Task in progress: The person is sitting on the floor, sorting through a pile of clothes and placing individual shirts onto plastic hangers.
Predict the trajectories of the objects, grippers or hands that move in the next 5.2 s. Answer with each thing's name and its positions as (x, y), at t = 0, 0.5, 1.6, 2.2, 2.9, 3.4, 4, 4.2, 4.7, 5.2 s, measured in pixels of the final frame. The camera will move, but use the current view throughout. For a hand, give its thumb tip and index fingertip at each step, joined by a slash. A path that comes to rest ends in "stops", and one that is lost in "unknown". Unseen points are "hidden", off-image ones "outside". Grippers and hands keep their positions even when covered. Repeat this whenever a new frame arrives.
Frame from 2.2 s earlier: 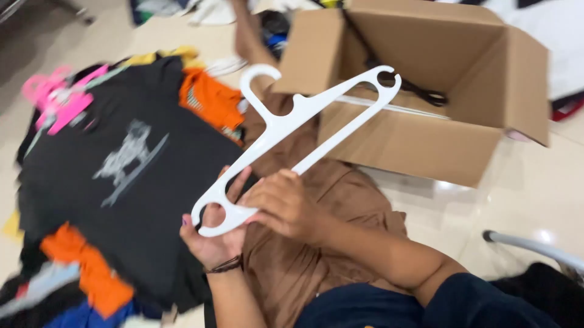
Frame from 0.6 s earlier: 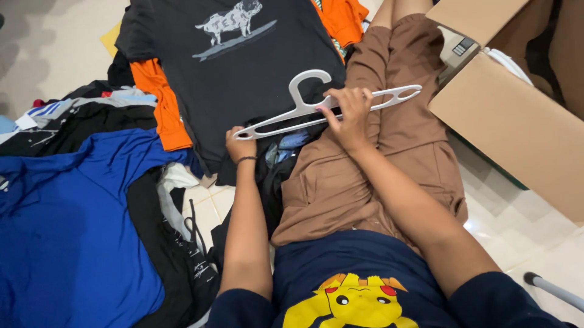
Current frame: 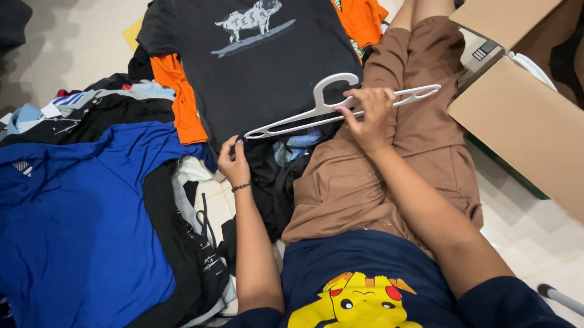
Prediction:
white plastic hanger: (336, 112) (339, 116) (324, 126) (273, 132) (280, 142) (286, 139) (284, 143) (279, 142) (282, 142) (285, 134)
black T-shirt with blue eagle print: (274, 178) (278, 180) (285, 187) (276, 186) (278, 182) (283, 181) (278, 186) (277, 186) stops
left hand: (241, 141)/(241, 139) (249, 142)/(245, 142) (279, 157)/(280, 148) (243, 159)/(237, 156) (243, 169)/(241, 163) (254, 162)/(253, 154) (242, 165)/(243, 157) (235, 172)/(233, 169) (231, 170)/(234, 162) (237, 169)/(235, 149)
right hand: (336, 104)/(345, 94) (329, 113)/(336, 101) (307, 129)/(313, 119) (308, 132)/(300, 127) (346, 92)/(349, 80) (304, 140)/(294, 122) (331, 112)/(326, 112) (340, 104)/(335, 103) (333, 110)/(328, 95) (343, 109)/(337, 101)

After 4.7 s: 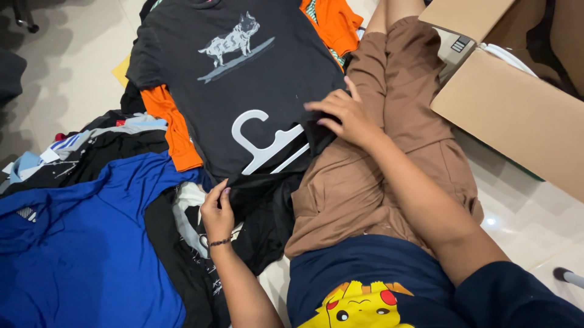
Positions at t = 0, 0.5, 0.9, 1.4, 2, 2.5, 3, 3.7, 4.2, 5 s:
white plastic hanger: (272, 157) (275, 149) (265, 150) (257, 149) (259, 131) (255, 88) (242, 39) outside outside outside
black T-shirt with blue eagle print: (266, 200) (268, 197) (267, 194) (267, 187) (269, 180) (264, 163) (249, 133) (216, 61) (217, 55) (214, 35)
left hand: (227, 190)/(229, 183) (233, 189)/(228, 170) (219, 183)/(219, 175) (212, 182)/(211, 171) (214, 185)/(211, 175) (236, 173)/(221, 171) (221, 162)/(220, 152) (186, 77)/(158, 62) (177, 79)/(161, 58) outside
right hand: (318, 120)/(309, 106) (327, 118)/(320, 110) (329, 112)/(323, 109) (301, 139)/(297, 132) (309, 124)/(303, 120) (301, 99)/(296, 95) (284, 56)/(275, 47) outside outside outside

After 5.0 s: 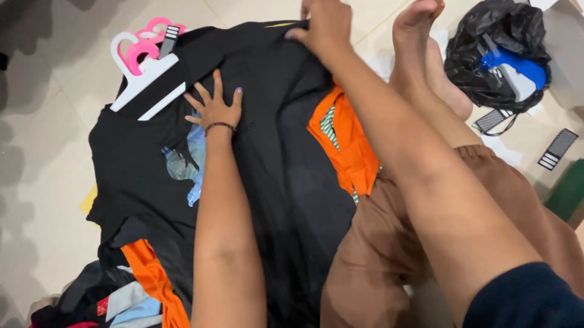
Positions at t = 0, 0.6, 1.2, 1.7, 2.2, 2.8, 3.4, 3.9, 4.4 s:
black T-shirt with blue eagle print: (214, 178) (224, 196) (232, 209) (230, 213) (227, 225) (227, 231) (225, 232) (227, 244) (232, 252)
left hand: (240, 91)/(215, 74) (282, 165)/(260, 147) (273, 180)/(260, 162) (276, 184)/(256, 169) (280, 223)/(281, 218) (271, 231)/(273, 229) (289, 310)/(259, 302) outside outside
right hand: (290, 36)/(308, 22) (271, 109)/(276, 105) (284, 159)/(294, 152) (299, 164)/(302, 170) (316, 166)/(313, 161) (315, 215)/(323, 221) (316, 242)/(318, 231) (338, 242)/(350, 235) (363, 229)/(360, 227)

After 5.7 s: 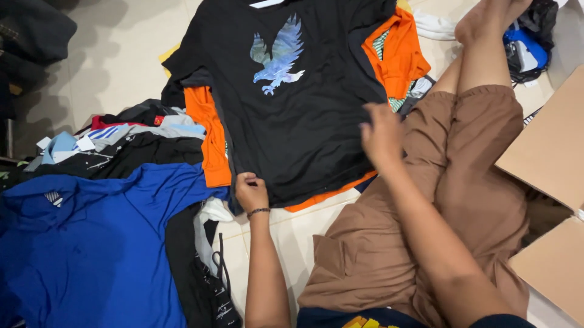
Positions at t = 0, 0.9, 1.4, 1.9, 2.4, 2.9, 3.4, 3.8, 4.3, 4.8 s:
left hand: (257, 178)/(253, 178) (249, 183)/(243, 180) (258, 186)/(238, 176) (246, 191)/(236, 172) (259, 187)/(237, 171) (230, 202)/(231, 194) (253, 194)/(240, 187) (229, 195)/(217, 198) (238, 207)/(237, 185) (234, 142)/(233, 141)
right hand: (364, 127)/(365, 108) (285, 187)/(289, 184) (275, 185)/(278, 183) (281, 181)/(280, 179) (283, 183)/(284, 182) (282, 185)/(281, 184) (280, 194)/(280, 189) (329, 177)/(321, 141) (379, 164)/(359, 134) (301, 145)/(294, 122)

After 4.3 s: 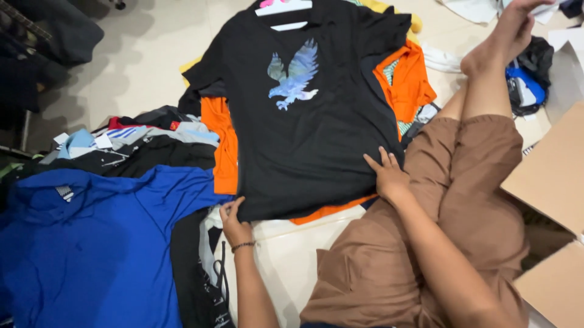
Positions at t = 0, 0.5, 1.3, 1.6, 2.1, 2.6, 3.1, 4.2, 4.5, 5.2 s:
left hand: (242, 220)/(243, 197) (244, 155)/(242, 154) (225, 106)/(227, 97) (225, 97)/(214, 84) (218, 93)/(209, 84) (243, 95)/(237, 72) (259, 107)/(251, 80) (253, 105)/(243, 90) (325, 122)/(313, 101) (327, 127)/(308, 108)
right hand: (383, 186)/(365, 156) (309, 161)/(304, 139) (243, 105)/(243, 107) (231, 80)/(223, 67) (219, 70)/(214, 58) (240, 67)/(238, 48) (336, 57)/(341, 37) (347, 81)/(348, 67) (353, 95)/(362, 98) (375, 120)/(376, 125)

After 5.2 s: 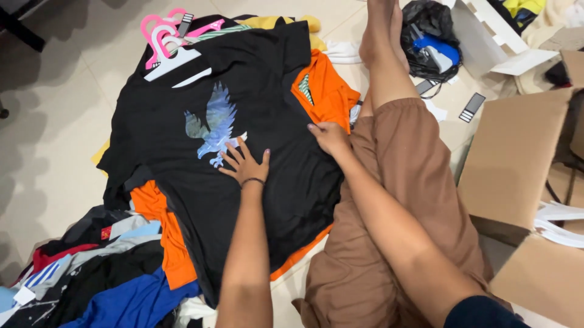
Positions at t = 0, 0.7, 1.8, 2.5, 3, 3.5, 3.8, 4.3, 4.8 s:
left hand: (268, 150)/(240, 139) (319, 228)/(296, 196) (287, 232)/(256, 212) (310, 263)/(292, 242) (315, 288)/(318, 272) (264, 298)/(262, 281) outside outside outside
right hand: (310, 128)/(313, 130) (344, 169)/(346, 155) (310, 220)/(300, 176) (330, 221)/(326, 206) (338, 231)/(336, 227) (292, 256)/(280, 251) (200, 321)/(185, 321) outside outside

